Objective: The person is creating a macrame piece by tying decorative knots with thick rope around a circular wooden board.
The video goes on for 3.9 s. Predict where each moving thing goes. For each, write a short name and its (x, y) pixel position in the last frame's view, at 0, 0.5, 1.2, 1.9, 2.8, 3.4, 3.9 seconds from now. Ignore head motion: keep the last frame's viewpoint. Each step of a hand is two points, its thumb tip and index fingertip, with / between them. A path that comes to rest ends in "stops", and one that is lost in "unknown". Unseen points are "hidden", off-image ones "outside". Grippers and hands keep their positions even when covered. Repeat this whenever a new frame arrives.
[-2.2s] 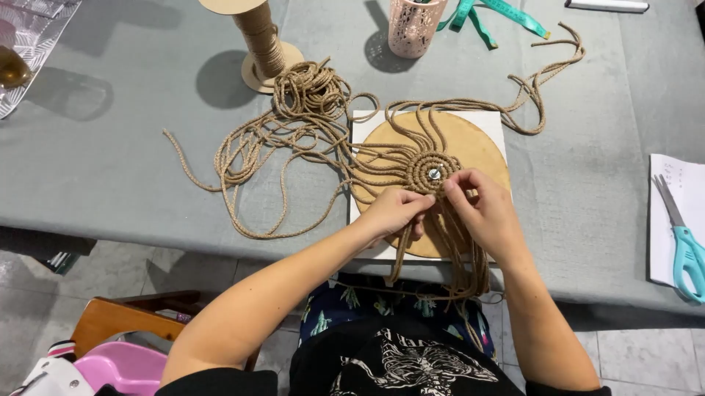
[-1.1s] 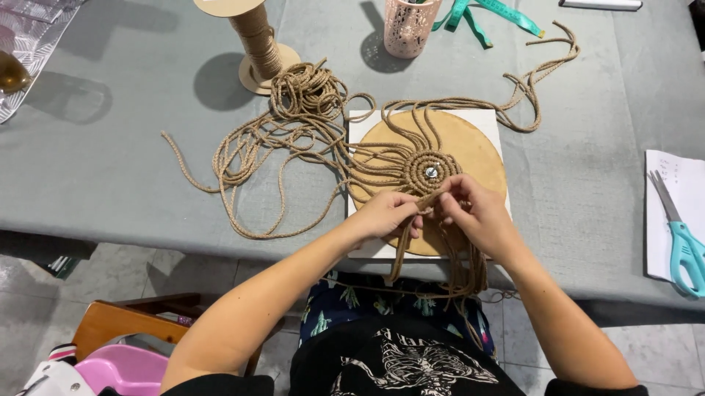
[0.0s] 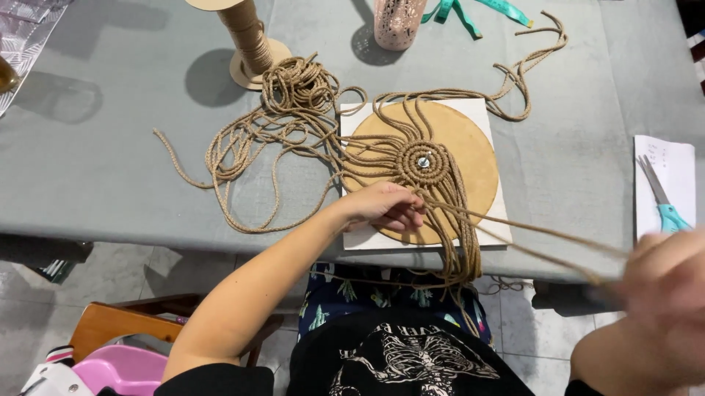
left hand: (418, 198)/(425, 209) (432, 215)/(433, 220) (424, 199)/(423, 212) (435, 202)/(437, 198) (428, 199)/(425, 195) (433, 198)/(433, 200) (432, 211)/(417, 176)
right hand: (677, 314)/(657, 323) (453, 223)/(449, 198) (451, 211)/(447, 188) (413, 219)/(408, 221) (437, 204)/(434, 192) (433, 202)/(437, 196) (438, 205)/(441, 198)

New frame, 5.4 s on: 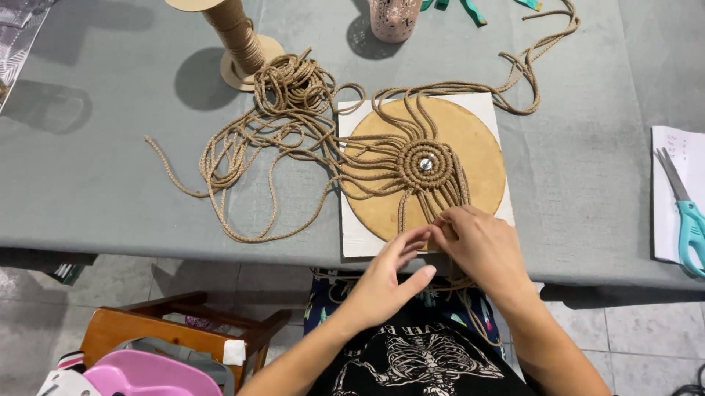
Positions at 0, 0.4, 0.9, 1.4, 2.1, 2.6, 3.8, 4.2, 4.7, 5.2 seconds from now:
left hand: (431, 269)/(428, 227) (439, 250)/(449, 231) (345, 78)/(328, 36) (431, 203)/(435, 193) (377, 269)/(371, 250) (401, 206)/(389, 188) (397, 192)/(408, 190) (386, 209)/(387, 210) (404, 215)/(406, 210) (432, 200)/(437, 188)
right hand: (432, 232)/(445, 225) (449, 209)/(450, 195) (450, 201)/(446, 197) (440, 215)/(437, 206) (442, 211)/(441, 206) (445, 209)/(444, 194) (426, 192)/(426, 184) (421, 192)/(428, 189) (443, 189)/(432, 184) (436, 201)/(439, 193)

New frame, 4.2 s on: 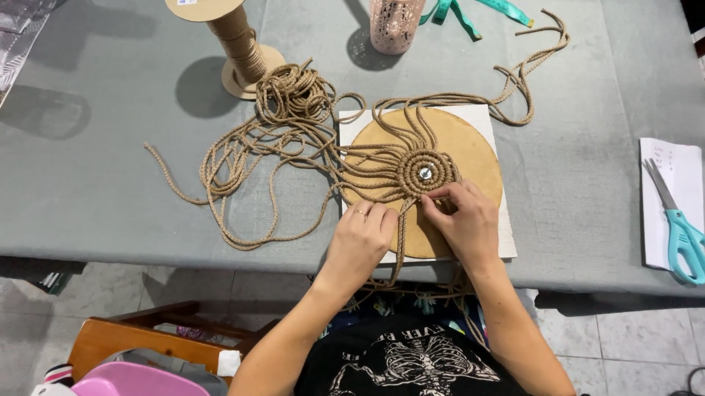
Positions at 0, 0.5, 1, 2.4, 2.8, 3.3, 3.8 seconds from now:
left hand: (388, 215)/(389, 216) (408, 221)/(410, 216) (433, 207)/(437, 195) (428, 215)/(424, 203) (414, 212)/(407, 201) (398, 227)/(393, 223) (422, 201)/(412, 192)
right hand: (422, 199)/(429, 195) (444, 196)/(433, 190) (437, 207)/(440, 199) (437, 202)/(433, 201) (433, 213)/(433, 197) (426, 198)/(432, 195) (435, 209)/(446, 204)

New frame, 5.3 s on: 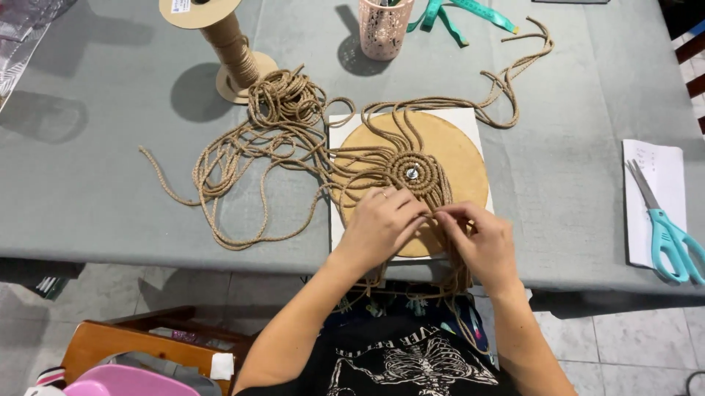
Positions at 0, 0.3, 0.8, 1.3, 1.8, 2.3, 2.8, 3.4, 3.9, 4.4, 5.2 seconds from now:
left hand: (425, 220)/(425, 209) (426, 228)/(429, 211) (365, 288)/(357, 268) (381, 201)/(379, 194) (405, 205)/(401, 200) (388, 216)/(387, 219) (389, 230)/(389, 226) (425, 203)/(425, 195) (413, 248)/(404, 243) (417, 246)/(404, 225) (404, 210)/(398, 211)
right hand: (435, 212)/(435, 208) (433, 225)/(428, 220) (436, 223)/(434, 220) (445, 218)/(449, 210) (427, 211)/(427, 200) (418, 201)/(425, 197) (444, 198)/(427, 199) (433, 218)/(436, 208) (434, 213)/(432, 209) (432, 212)/(433, 206) (423, 205)/(424, 195)

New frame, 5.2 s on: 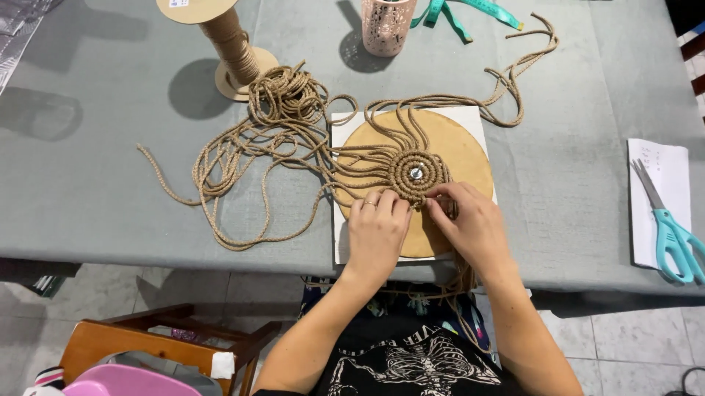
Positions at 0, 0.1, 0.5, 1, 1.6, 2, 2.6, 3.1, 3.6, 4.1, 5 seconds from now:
left hand: (408, 210)/(401, 211) (405, 214)/(400, 214) (400, 233)/(393, 227) (426, 230)/(413, 218) (471, 295)/(477, 257) (349, 133)/(340, 102) (428, 230)/(434, 208) (337, 319)/(330, 308) (389, 206)/(383, 202) (413, 205)/(415, 203) (408, 240)/(398, 243)
right hand: (427, 205)/(428, 195) (425, 202)/(428, 193) (423, 200)/(430, 197) (438, 227)/(449, 221) (457, 210)/(428, 221) (449, 209)/(445, 207) (443, 218)/(443, 216) (447, 210)/(447, 210) (445, 216)/(451, 204) (436, 209)/(437, 198) (425, 201)/(430, 198)

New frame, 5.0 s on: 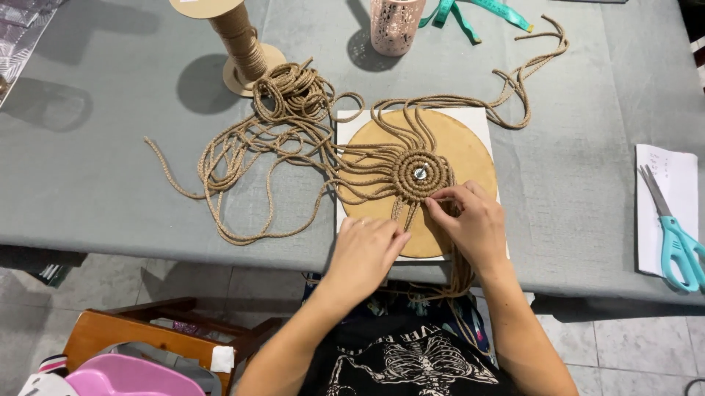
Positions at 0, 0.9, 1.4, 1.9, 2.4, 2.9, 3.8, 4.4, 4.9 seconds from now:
left hand: (410, 238)/(400, 242) (438, 207)/(442, 198) (435, 220)/(430, 202) (442, 242)/(426, 244) (342, 323)/(332, 306) (397, 204)/(399, 195) (409, 254)/(403, 250) (426, 200)/(407, 198) (445, 231)/(452, 215)
right hand: (428, 201)/(433, 197) (449, 203)/(448, 196) (444, 207)/(442, 210) (446, 202)/(445, 204) (443, 195)/(444, 202) (443, 203)/(447, 193) (431, 199)/(437, 195) (445, 224)/(457, 216) (458, 197)/(457, 187)

